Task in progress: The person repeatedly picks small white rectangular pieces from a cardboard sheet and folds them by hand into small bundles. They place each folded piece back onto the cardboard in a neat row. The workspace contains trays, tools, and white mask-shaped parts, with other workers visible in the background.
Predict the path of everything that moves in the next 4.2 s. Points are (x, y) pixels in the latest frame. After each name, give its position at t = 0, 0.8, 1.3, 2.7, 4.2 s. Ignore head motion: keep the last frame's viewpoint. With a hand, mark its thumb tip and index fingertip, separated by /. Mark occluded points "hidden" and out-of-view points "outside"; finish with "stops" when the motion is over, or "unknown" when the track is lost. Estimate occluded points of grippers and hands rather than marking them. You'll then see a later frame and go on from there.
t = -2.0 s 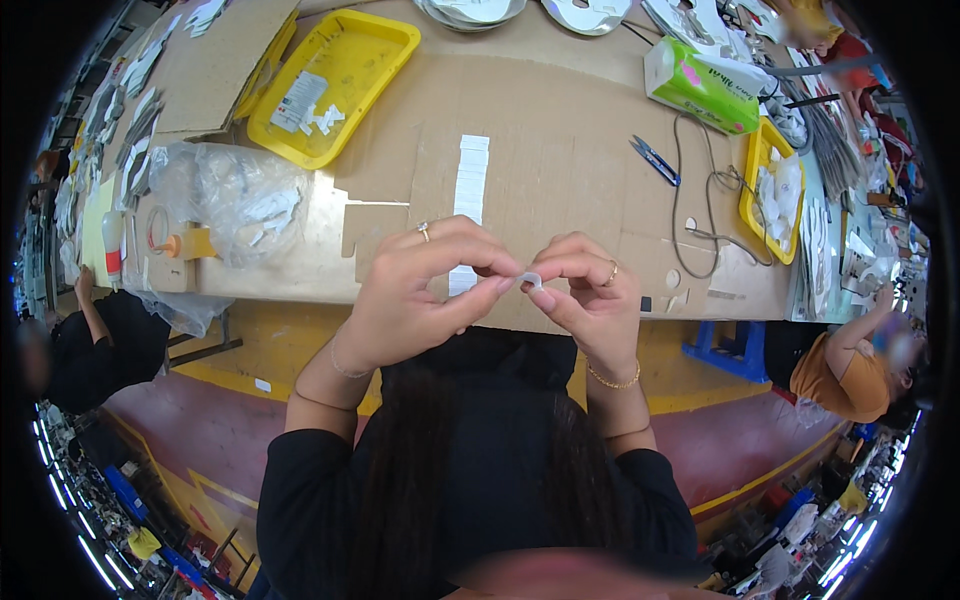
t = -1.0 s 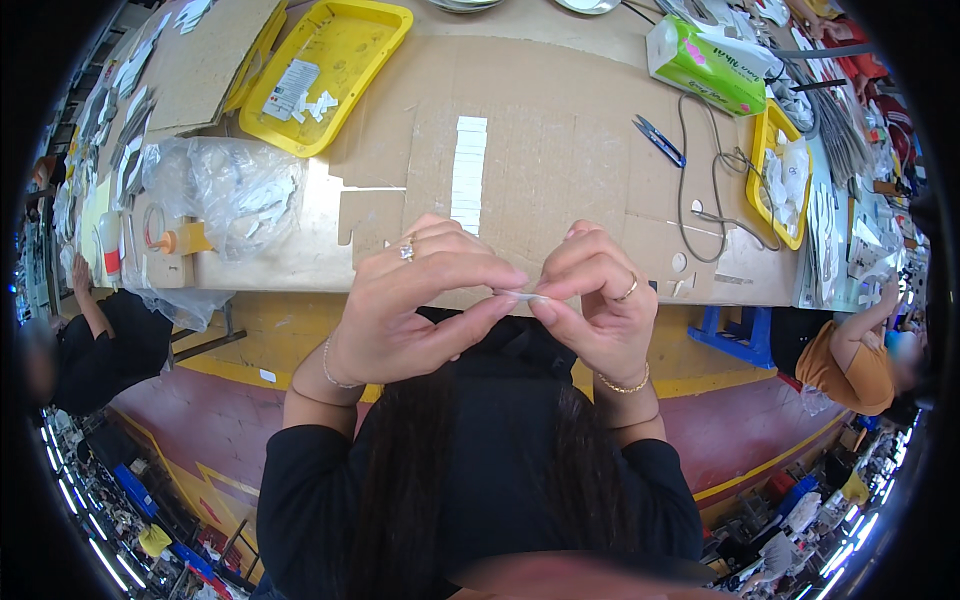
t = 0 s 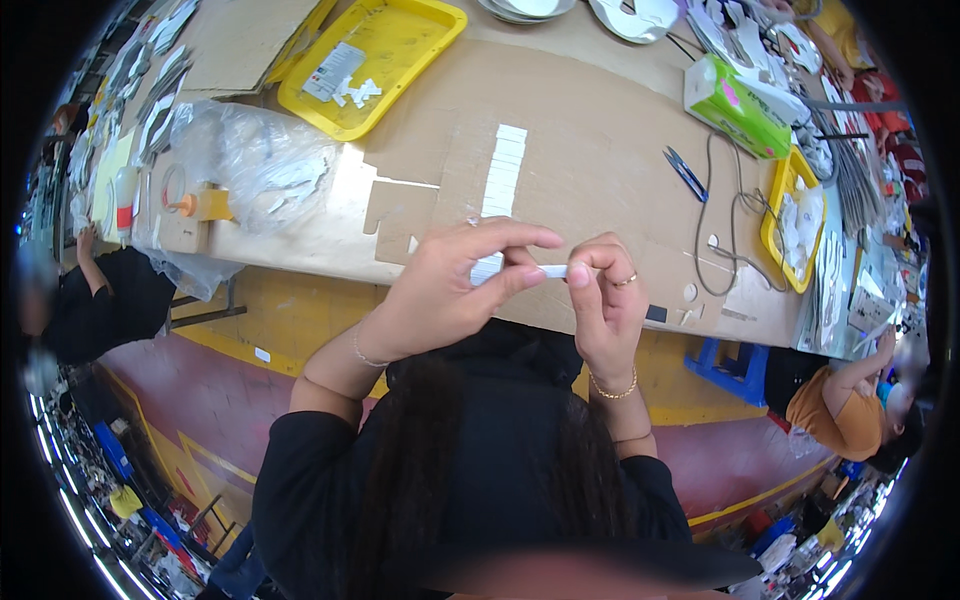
small white rectangular piece: (513, 132) (513, 132) (517, 135) (490, 73) (568, 304)
left hand: (536, 277)/(552, 244) (351, 90)/(347, 86) (506, 130)/(503, 123) (478, 85)/(476, 87) (541, 309)/(571, 267)
right hand: (569, 265)/(573, 271) (581, 244)/(586, 223) (553, 256)/(554, 248) (549, 250)/(556, 233) (554, 319)/(579, 308)

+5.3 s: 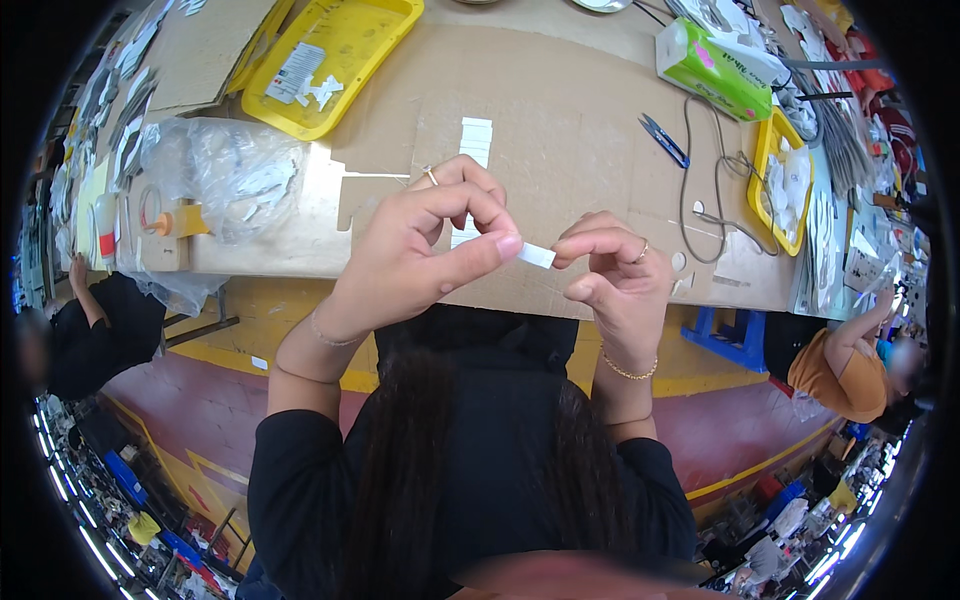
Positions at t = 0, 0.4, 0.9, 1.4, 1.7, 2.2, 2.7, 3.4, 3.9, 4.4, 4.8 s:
small white rectangular piece: (533, 253) (517, 230) (295, 84) (211, 179) (208, 195) (260, 108) hidden hidden hidden hidden hidden
small white rectangular piece: (477, 124) (477, 124) (477, 124) (477, 124) (477, 124) (477, 124) (477, 124) (477, 124) (479, 120) (474, 109) (508, 163)
left hand: (509, 253)/(505, 244) (487, 222)/(483, 217) (295, 84)/(299, 86) (228, 177)/(228, 199) (223, 185)/(223, 223) (247, 107)/(247, 102) (360, 113)/(351, 101) (464, 112)/(457, 110) (467, 113)/(457, 110) (461, 106)/(453, 107) (480, 151)/(471, 138)
right hand: (544, 289)/(558, 253) (520, 241)/(529, 227) (543, 231)/(550, 192) (528, 238)/(524, 214) (529, 239)/(525, 219) (522, 244)/(520, 225) (513, 250)/(512, 230) (508, 261)/(508, 238) (502, 258)/(502, 238) (506, 257)/(506, 236) (544, 206)/(532, 194)

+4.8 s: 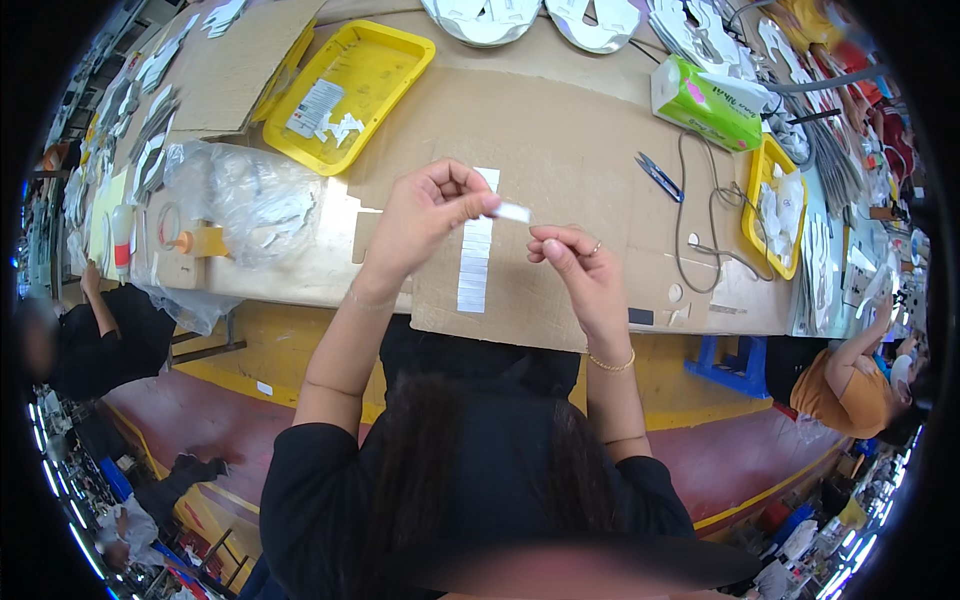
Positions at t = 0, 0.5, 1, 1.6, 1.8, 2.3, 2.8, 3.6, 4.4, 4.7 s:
small white rectangular piece: (511, 211) (542, 282) (535, 312) (527, 332) (528, 333) (520, 299) (312, 127) hidden hidden hidden
small white rectangular piece: (486, 174) (486, 174) (486, 174) (486, 174) (486, 174) (486, 174) (486, 174) (488, 175) (503, 175) (540, 269)
left hand: (487, 198)/(478, 186) (517, 272)/(492, 216) (509, 318)/(491, 271) (502, 344)/(481, 296) (508, 344)/(499, 311) (500, 298)/(479, 240) (317, 127)/(311, 121) (480, 171)/(475, 168) (486, 176)/(479, 162) (517, 269)/(513, 220)
right hand: (545, 249)/(534, 238) (554, 300)/(538, 281) (523, 335)/(533, 316) (514, 353)/(532, 339) (518, 352)/(534, 341) (526, 348)/(534, 281) (539, 308)/(542, 283) (526, 304)/(523, 296) (550, 261)/(542, 253) (550, 278)/(541, 265)

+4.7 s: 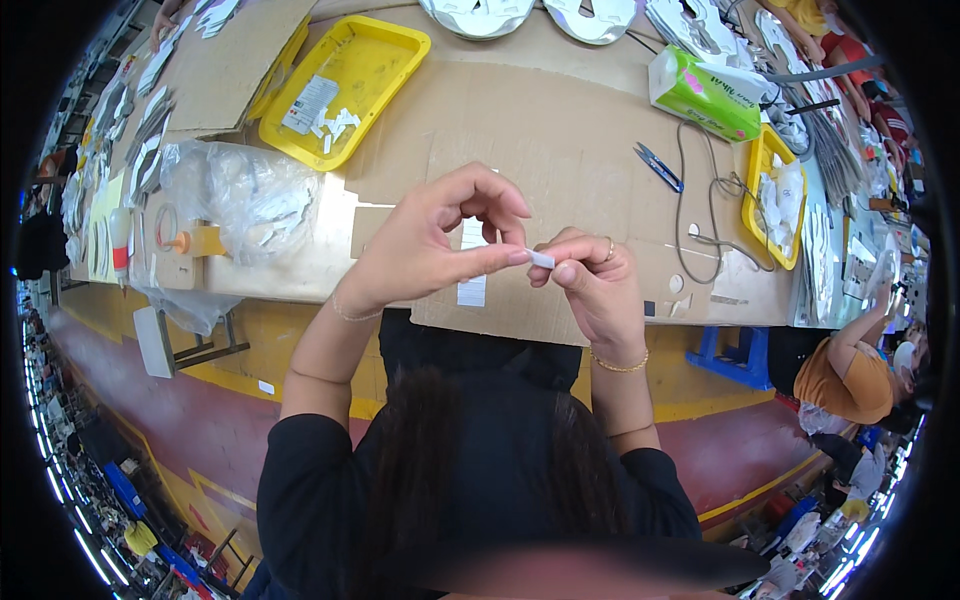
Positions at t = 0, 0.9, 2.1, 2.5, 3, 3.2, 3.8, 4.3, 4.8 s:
small white rectangular piece: (540, 259) (535, 302) (506, 261) (300, 115) hidden hidden hidden hidden hidden
left hand: (517, 260)/(512, 211) (510, 302)/(531, 270) (484, 254)/(477, 208) (309, 120)/(303, 112) (436, 154)/(435, 144) (475, 172)/(472, 161) (476, 171)/(472, 164) (480, 171)/(476, 164) (472, 161)/(468, 153)
right hand: (550, 269)/(541, 256) (526, 320)/(545, 305) (554, 325)/(563, 236) (573, 289)/(562, 246) (560, 273)/(547, 255) (563, 278)/(551, 265) (561, 277)/(548, 266) (554, 277)/(543, 267) (566, 262)/(552, 255)

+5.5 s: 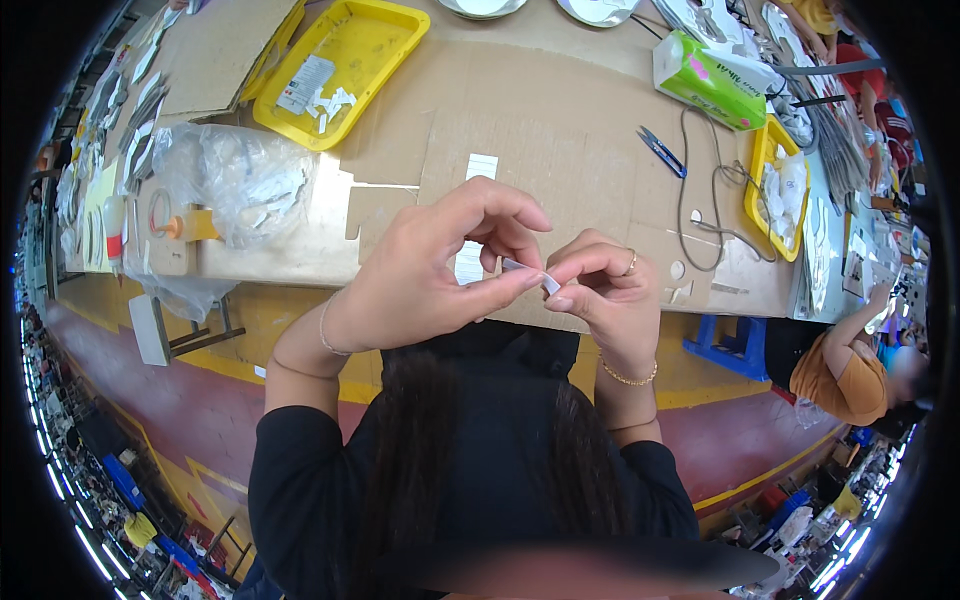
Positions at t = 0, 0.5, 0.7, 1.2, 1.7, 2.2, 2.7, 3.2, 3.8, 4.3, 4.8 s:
small white rectangular piece: (535, 274) (541, 291) (539, 299) (543, 308) (544, 309) (539, 261) (543, 265) (307, 88) hidden hidden hidden
left hand: (525, 281)/(531, 223) (508, 293)/(516, 263) (504, 301)/(515, 275) (512, 309)/(514, 282) (510, 307)/(514, 276) (524, 258)/(500, 205) (526, 259)/(518, 208) (323, 93)/(314, 78) (451, 148)/(454, 136) (484, 161)/(483, 153) (483, 160)/(481, 154)
right hand: (539, 299)/(549, 280) (529, 300)/(550, 287) (525, 312)/(553, 296) (525, 321)/(555, 305) (529, 323)/(557, 306) (537, 286)/(546, 270) (545, 275)/(550, 271) (569, 254)/(564, 248) (549, 259)/(547, 255) (544, 265)/(543, 259) unknown

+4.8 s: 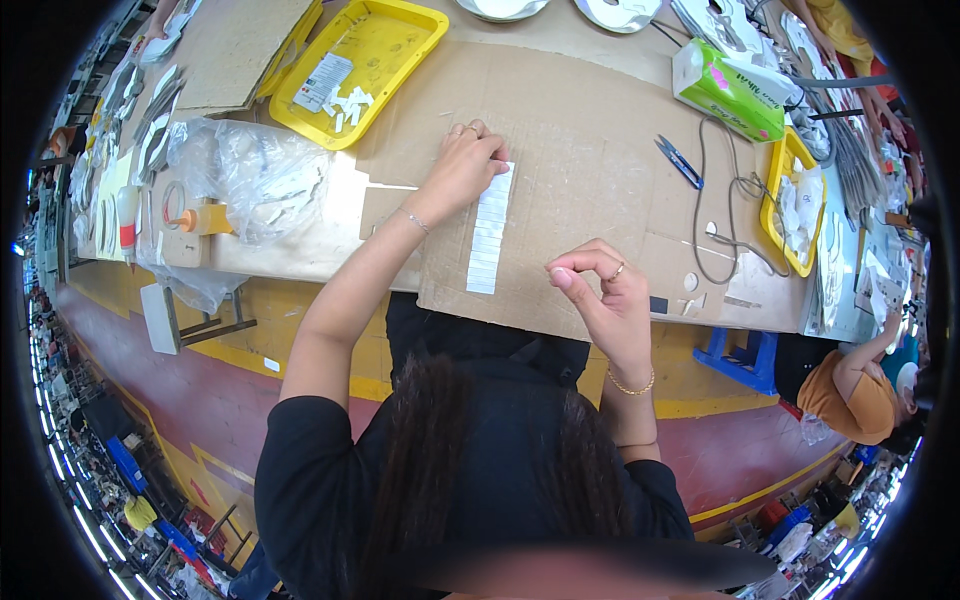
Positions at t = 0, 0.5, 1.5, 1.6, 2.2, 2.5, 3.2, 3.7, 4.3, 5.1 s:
small white rectangular piece: (506, 167) (504, 152) (566, 299) (566, 299) (563, 309) (565, 316) (561, 312) (549, 280) (547, 279) (553, 251)
left hand: (500, 164)/(497, 158) (498, 154)/(492, 153) (543, 294)/(548, 251) (542, 297)/(549, 255) (533, 315)/(545, 302) (534, 322)/(541, 321) (532, 315)/(542, 301) (532, 282)/(536, 229) (534, 282)/(536, 227) (536, 259)/(530, 180)

